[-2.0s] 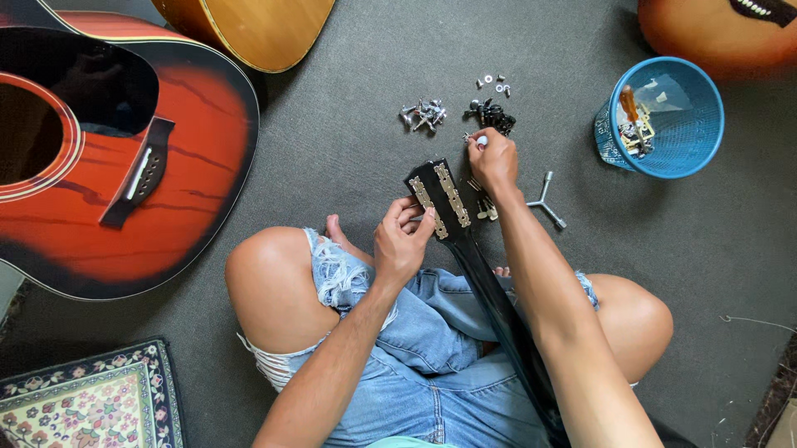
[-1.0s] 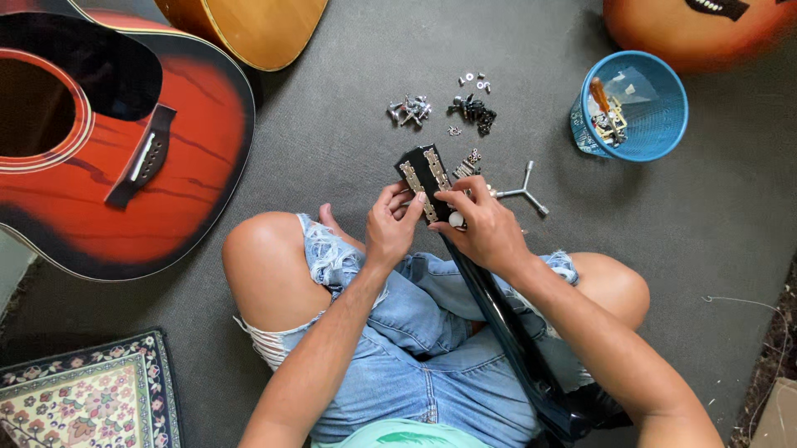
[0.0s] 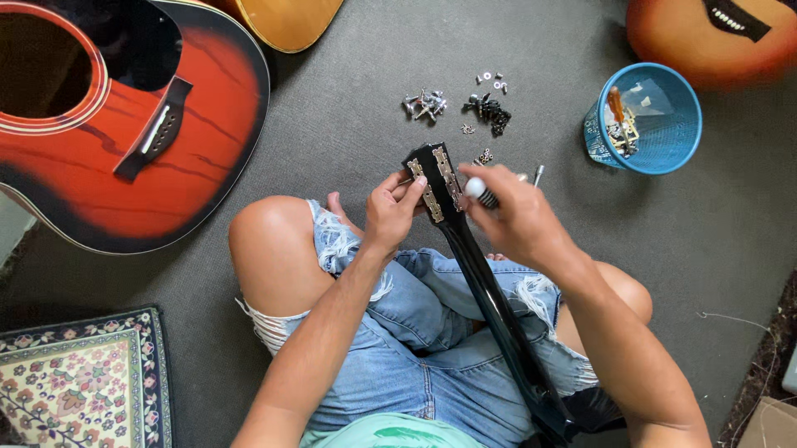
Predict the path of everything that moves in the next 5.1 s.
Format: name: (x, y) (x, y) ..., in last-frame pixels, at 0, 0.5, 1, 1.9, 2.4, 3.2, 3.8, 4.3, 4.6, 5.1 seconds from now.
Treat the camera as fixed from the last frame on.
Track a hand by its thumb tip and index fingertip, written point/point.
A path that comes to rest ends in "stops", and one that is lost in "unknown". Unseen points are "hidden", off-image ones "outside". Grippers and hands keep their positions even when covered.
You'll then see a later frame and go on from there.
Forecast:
screwdriver with stars-and-stripes handle: (479, 192) (459, 146) (447, 151) (432, 162) (430, 156) hidden hidden hidden hidden (421, 158)
left hand: (426, 179)/(422, 170) (418, 182)/(403, 149) (420, 182)/(406, 148) (417, 183)/(406, 151) (417, 185)/(406, 153) (409, 184)/(403, 156) (409, 189)/(399, 164) stops
right hand: (468, 201)/(456, 167) (452, 141)/(466, 122) (433, 148)/(442, 137) (420, 173)/(414, 152) (410, 164)/(427, 149) (406, 169)/(411, 155) (406, 167)/(406, 146) (402, 166)/(409, 151) (403, 157)/(413, 145) (410, 165)/(407, 142)

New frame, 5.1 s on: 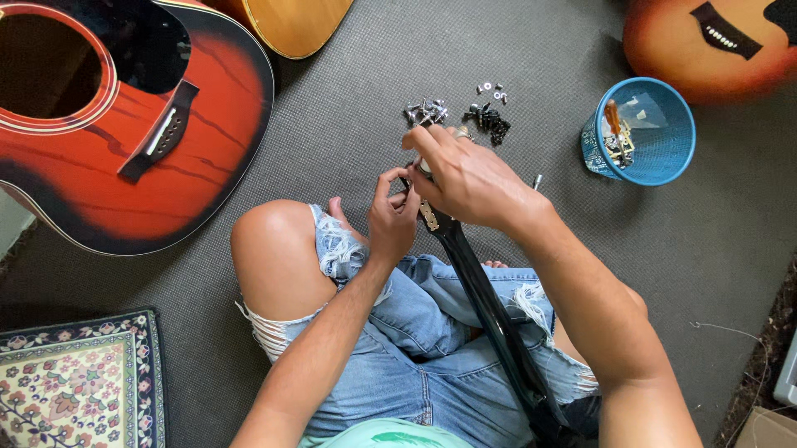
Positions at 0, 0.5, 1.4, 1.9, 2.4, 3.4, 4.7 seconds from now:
screwdriver with stars-and-stripes handle: (423, 165) (423, 163) (427, 167) (461, 136) (431, 174) (424, 175) (485, 136)
right hand: (413, 172)/(411, 150) (411, 171)/(414, 144) (416, 185)/(416, 142) (450, 147)/(453, 121) (421, 179)/(419, 173) (416, 188)/(422, 173) (471, 143)/(471, 143)

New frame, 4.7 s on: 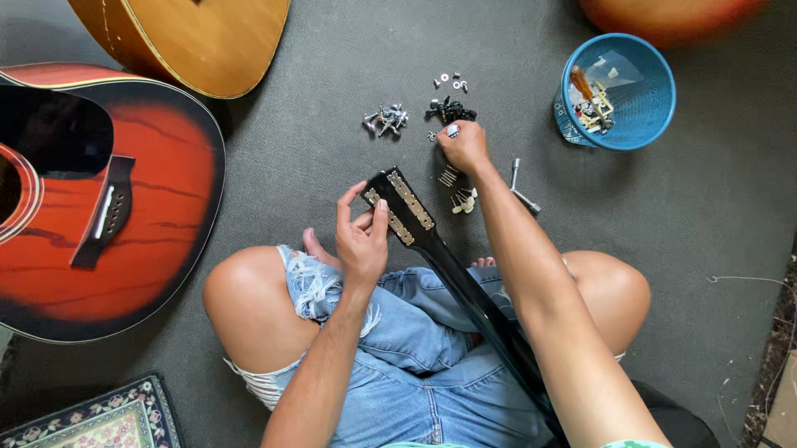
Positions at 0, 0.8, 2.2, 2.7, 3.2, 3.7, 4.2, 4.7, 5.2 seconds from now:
black guitar: (488, 315) (489, 326) (492, 331) stops
screwdriver with stars-and-stripes handle: (452, 131) (502, 274) (488, 311) stops
metal tuner plate: (389, 217) (390, 219) (386, 222) (362, 212) (343, 219) (354, 219) (356, 218) (372, 238) (368, 229)
left hand: (381, 207)/(366, 185) (382, 208)/(363, 187) (391, 219)/(357, 188) (371, 221)/(353, 190) (360, 209)/(345, 202) (390, 224)/(359, 199) (381, 213)/(361, 201) (408, 243)/(351, 194) (385, 223)/(364, 204)
right hand: (439, 140)/(439, 140) (489, 280)/(485, 257) (474, 315)/(479, 296) stops

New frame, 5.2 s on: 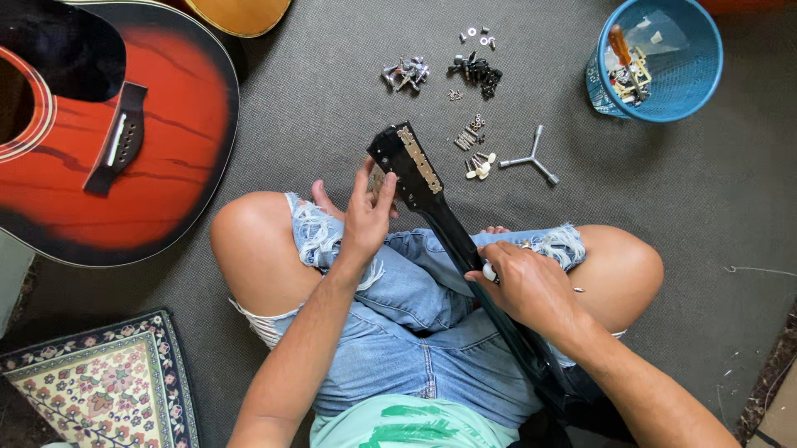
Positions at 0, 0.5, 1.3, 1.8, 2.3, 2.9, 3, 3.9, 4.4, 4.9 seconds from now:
metal tuner plate: (376, 182) (381, 183) (358, 155) (333, 132) (334, 133) (347, 137) stops
left hand: (393, 175)/(374, 156) (389, 177)/(380, 168) (384, 145)/(370, 142) (343, 128)/(350, 120) (364, 142)/(356, 122) (375, 153)/(367, 131) stops

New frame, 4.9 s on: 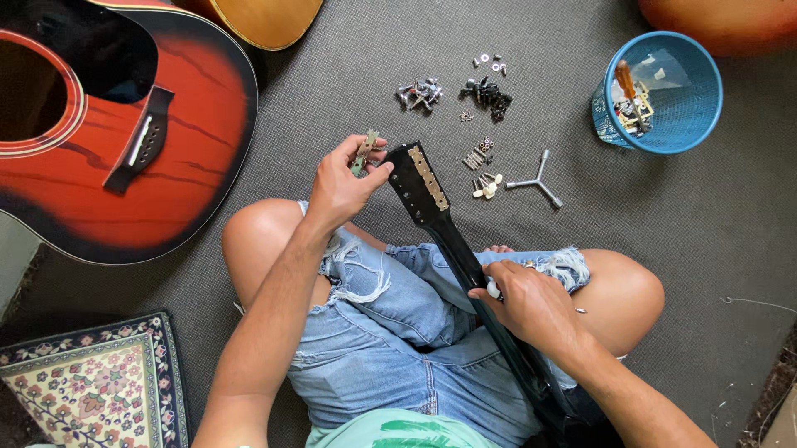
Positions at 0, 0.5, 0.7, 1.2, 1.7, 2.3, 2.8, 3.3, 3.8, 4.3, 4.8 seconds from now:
metal tuner plate: (364, 152) (363, 151) (363, 152) (361, 153) (350, 137) (333, 136) (337, 133) (360, 125) (375, 130) (389, 144) (427, 171)
left hand: (389, 169)/(385, 143) (388, 170)/(386, 142) (386, 171)/(386, 142) (387, 170)/(385, 144) (380, 154)/(371, 132) (331, 135)/(341, 111) (333, 128)/(341, 109) (352, 123)/(344, 106) (356, 114)/(350, 116) (381, 124)/(374, 125) (403, 160)/(403, 158)

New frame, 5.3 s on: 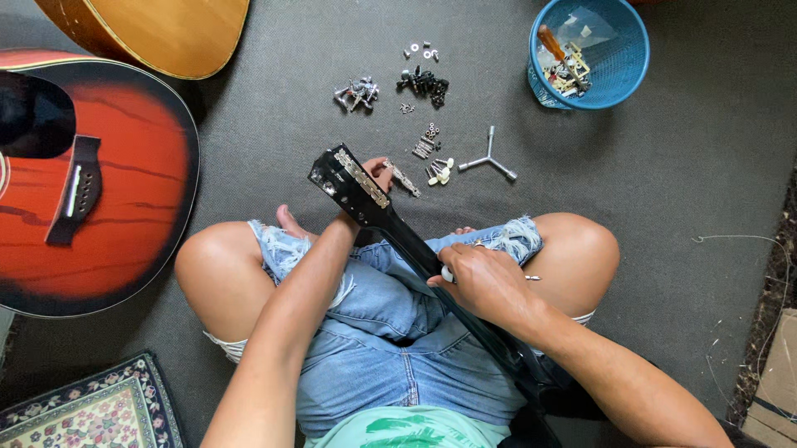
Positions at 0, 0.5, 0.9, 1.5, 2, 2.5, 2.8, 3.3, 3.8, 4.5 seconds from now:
black guitar: (455, 294) (456, 296) (454, 294) (450, 292) (452, 292) (448, 291) (440, 280) (428, 270) (430, 271) (435, 274)
screwdriver with stars-and-stripes handle: (448, 273) (450, 273) (450, 271) (449, 271) (449, 269) (446, 269) (437, 263) (423, 250) (428, 246) (424, 159)
left hand: (393, 168)/(389, 159) (281, 116)/(303, 111) (355, 167)/(338, 137) (362, 178)/(337, 135) (363, 180)/(313, 136) (354, 158)/(361, 174) (331, 153)/(343, 159) (314, 144)/(320, 144) (344, 159)/(328, 146) (346, 153)/(333, 161)
right hand: (439, 283)/(445, 265) (439, 283)/(443, 263) (438, 282)/(444, 262) (437, 279)/(443, 261) (437, 279)/(443, 261) (436, 278)/(441, 260) (427, 271)/(436, 253) (414, 260)/(425, 242) (415, 259)/(423, 237) (385, 164)/(396, 151)

